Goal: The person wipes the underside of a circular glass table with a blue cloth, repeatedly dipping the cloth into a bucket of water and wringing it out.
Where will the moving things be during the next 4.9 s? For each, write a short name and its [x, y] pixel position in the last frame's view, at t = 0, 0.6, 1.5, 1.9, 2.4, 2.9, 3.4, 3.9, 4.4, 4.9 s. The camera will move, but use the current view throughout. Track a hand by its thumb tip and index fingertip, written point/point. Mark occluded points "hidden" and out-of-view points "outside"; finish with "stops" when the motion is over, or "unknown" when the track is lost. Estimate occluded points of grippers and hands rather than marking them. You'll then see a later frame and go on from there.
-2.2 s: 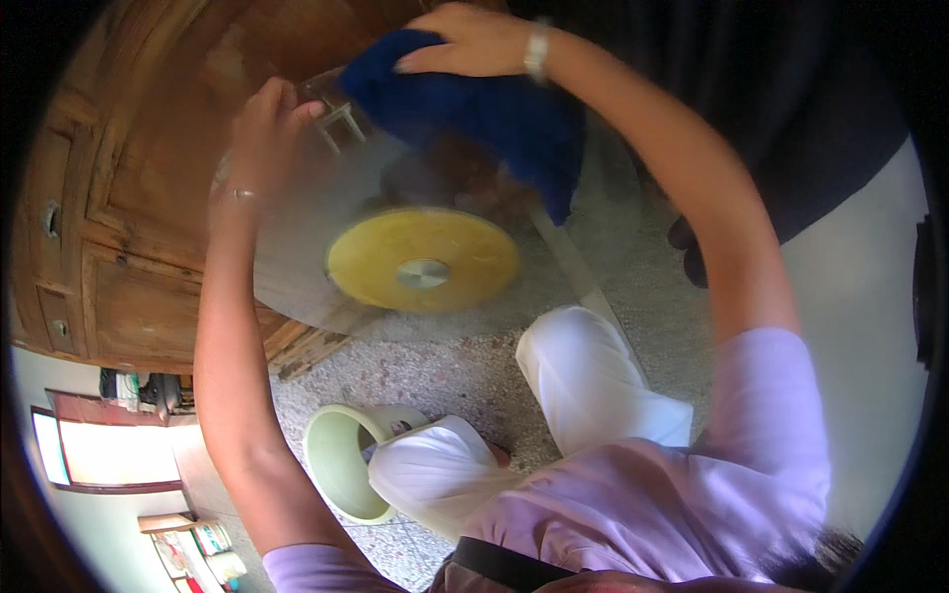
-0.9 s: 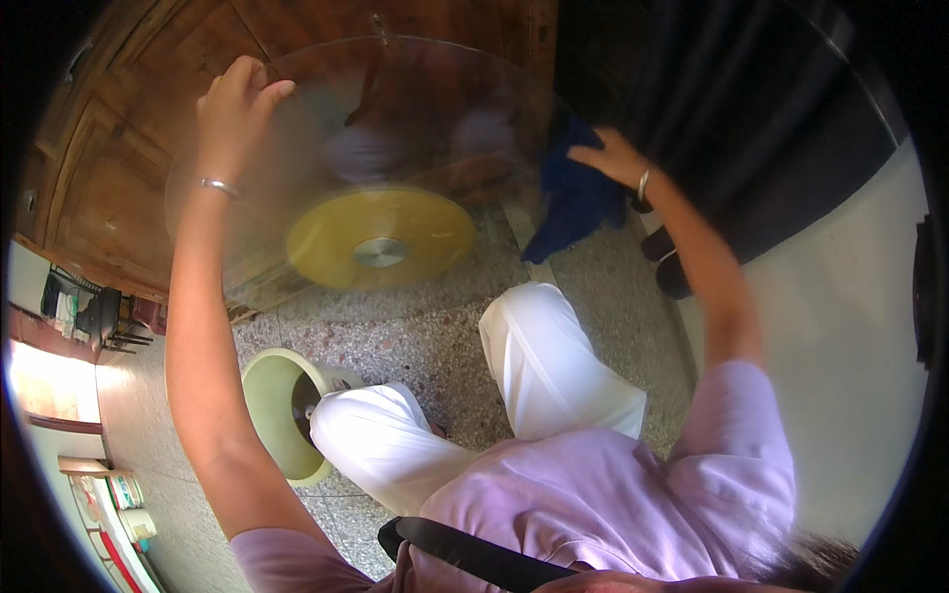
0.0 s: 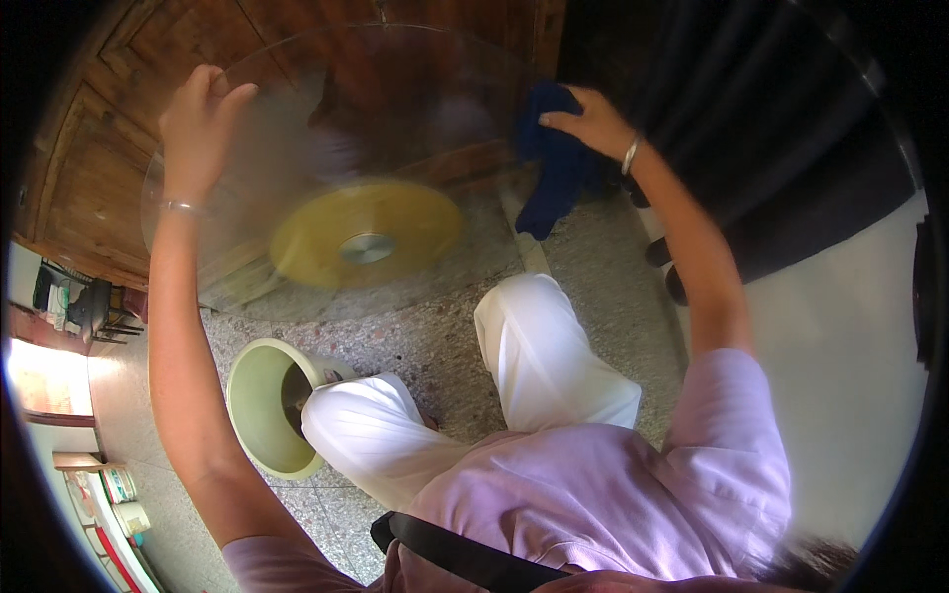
blue cloth: [552, 156] [554, 148] [553, 160] [528, 155] [546, 162] [566, 168] [574, 168] [463, 131] [411, 129] [435, 122]
round glass tabletop with yellow center: [366, 246] [364, 244] [359, 238] [343, 246] [339, 237] [347, 238] [356, 227] [348, 235] [333, 235] [349, 240]
left hand: [249, 84]/[221, 86] [237, 89]/[213, 82] [233, 80]/[210, 92] [198, 110]/[186, 120] [216, 89]/[200, 102] [265, 60]/[244, 69] [264, 64]/[241, 71] [251, 77]/[223, 75] [249, 82]/[222, 79] [286, 95]/[258, 82]
right hand: [533, 111]/[529, 99] [524, 102]/[526, 84] [540, 124]/[536, 111] [498, 114]/[496, 101] [550, 118]/[553, 107] [578, 112]/[594, 97] [577, 114]/[590, 95] [456, 79]/[449, 50] [367, 66]/[350, 52] [407, 60]/[383, 38]

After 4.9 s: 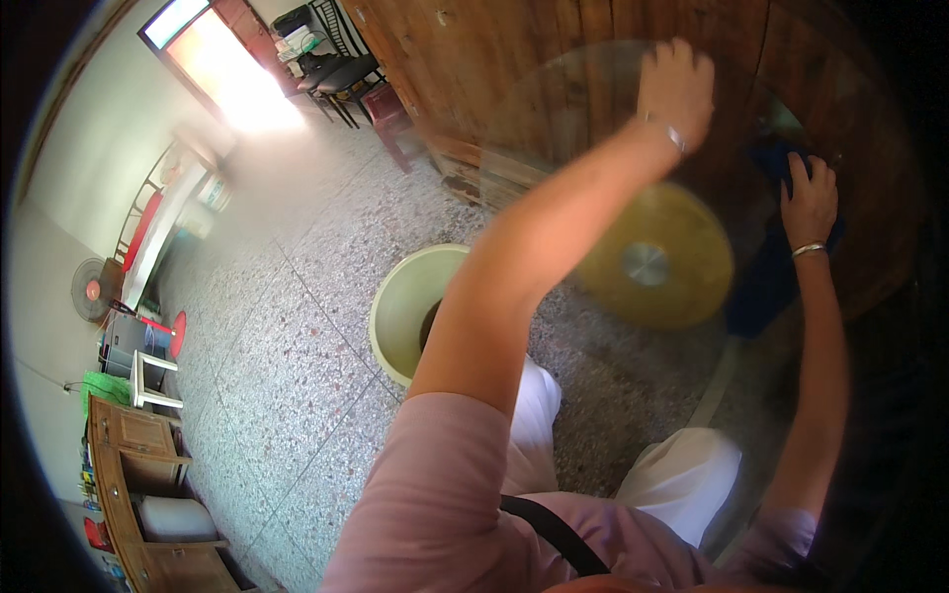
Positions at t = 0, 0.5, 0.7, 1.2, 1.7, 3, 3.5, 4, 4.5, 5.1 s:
blue cloth: [771, 252] [768, 276] [780, 282] [745, 314] [763, 280] [741, 260] [722, 290] [705, 282] [754, 325] [749, 322]
left hand: [708, 108]/[697, 72] [638, 289]/[607, 278] [650, 277]/[619, 267] [652, 275]/[632, 271] [649, 277]/[628, 270] [654, 279]/[630, 272] [658, 281]/[634, 273] [652, 286]/[631, 273] [656, 282]/[631, 272] [647, 282]/[621, 269]
right hand: [793, 185]/[797, 153] [790, 170]/[796, 150] [799, 184]/[807, 162] [747, 248]/[743, 235] [778, 214]/[775, 206] [761, 188]/[758, 177] [738, 227]/[735, 214] [687, 202]/[682, 192] [774, 290]/[782, 270] [774, 277]/[774, 266]

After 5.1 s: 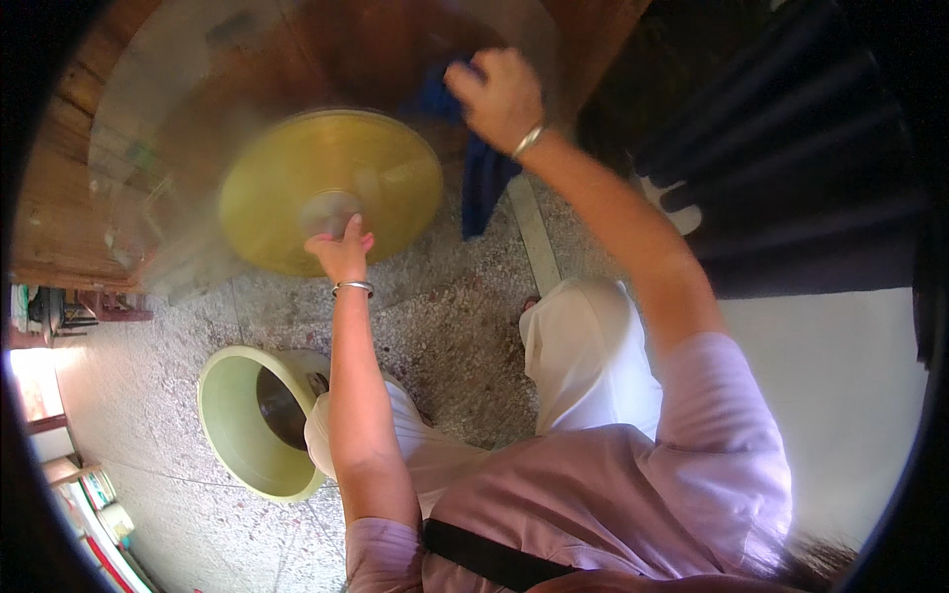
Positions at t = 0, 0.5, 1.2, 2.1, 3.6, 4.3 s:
blue cloth: [477, 156] [481, 137] [486, 147] [505, 206] [515, 184] [492, 189]
round glass tabletop with yellow center: [332, 212] [318, 220] [315, 219] [306, 226] [303, 226] [314, 219]
left hand: [356, 218]/[327, 232] [346, 223]/[317, 239] [342, 219]/[315, 236] [338, 220]/[311, 235] [338, 228]/[305, 238] [345, 214]/[314, 235]
right hand: [464, 88]/[453, 79] [449, 59]/[430, 51] [461, 74]/[445, 64] [508, 197]/[503, 178] [462, 196]/[447, 191] [463, 185]/[448, 182]

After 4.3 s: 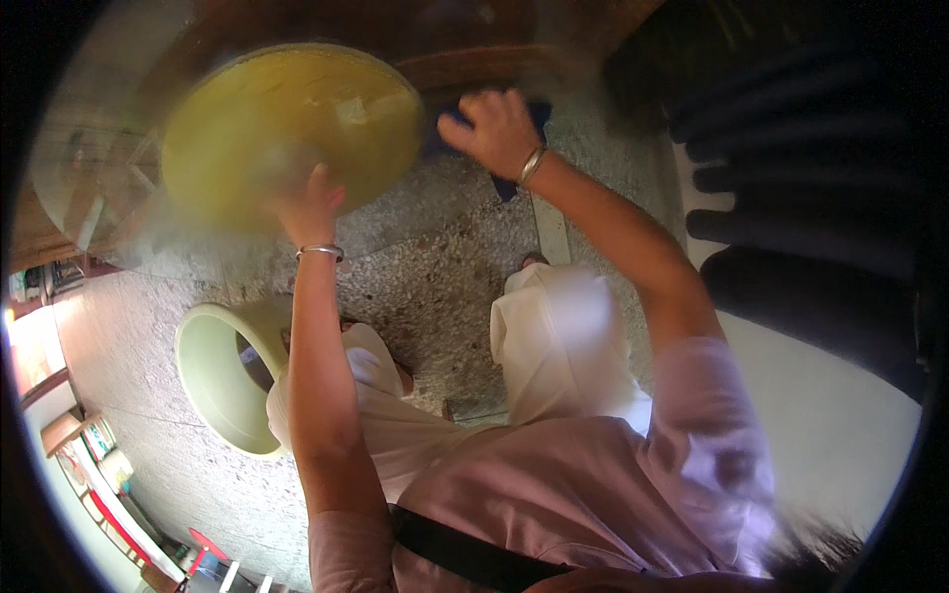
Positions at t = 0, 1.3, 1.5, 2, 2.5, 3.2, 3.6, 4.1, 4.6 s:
blue cloth: [497, 141] [477, 138] [500, 162] [544, 138] [583, 116] [527, 203] [562, 193] [585, 212] [451, 277]
round glass tabletop with yellow center: [289, 168] [298, 162] [290, 163] [284, 166] [276, 172] [264, 181] [294, 158] [278, 172] [278, 172]
left hand: [323, 161]/[290, 184] [327, 163]/[295, 184] [331, 169]/[293, 175] [319, 173]/[287, 179] [310, 179]/[276, 185] [304, 178]/[274, 195] [332, 168]/[295, 170] [432, 199]/[425, 195] [353, 283]/[425, 214]
right hand: [462, 132]/[443, 128] [446, 84]/[439, 77] [452, 181]/[438, 177] [567, 110]/[588, 91] [596, 77]/[595, 63] [510, 208]/[514, 214] [567, 178]/[562, 175] [680, 112]/[553, 95] [465, 236]/[407, 184]

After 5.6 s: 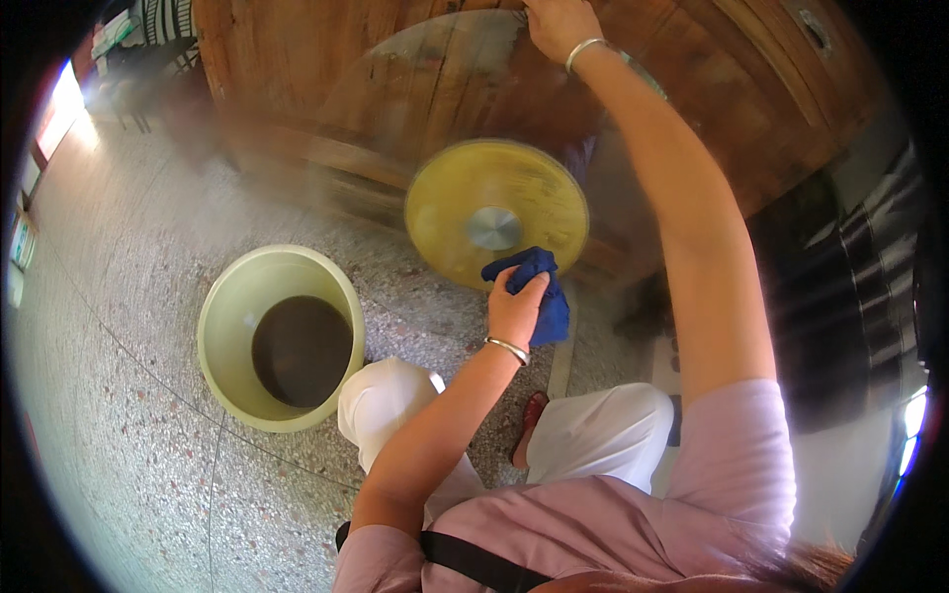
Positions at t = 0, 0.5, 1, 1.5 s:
blue cloth: [540, 294] [547, 297] [528, 288] [510, 275]
round glass tabletop with yellow center: [494, 227] [495, 229] [505, 236] [544, 260]
left hand: [545, 275]/[531, 269] [556, 286]/[542, 279] [534, 270]/[522, 265] [510, 257]/[495, 251]
right hand: [535, 12]/[526, 3] [435, 26]/[444, 15] [463, 26]/[488, 20] [592, 55]/[611, 60]

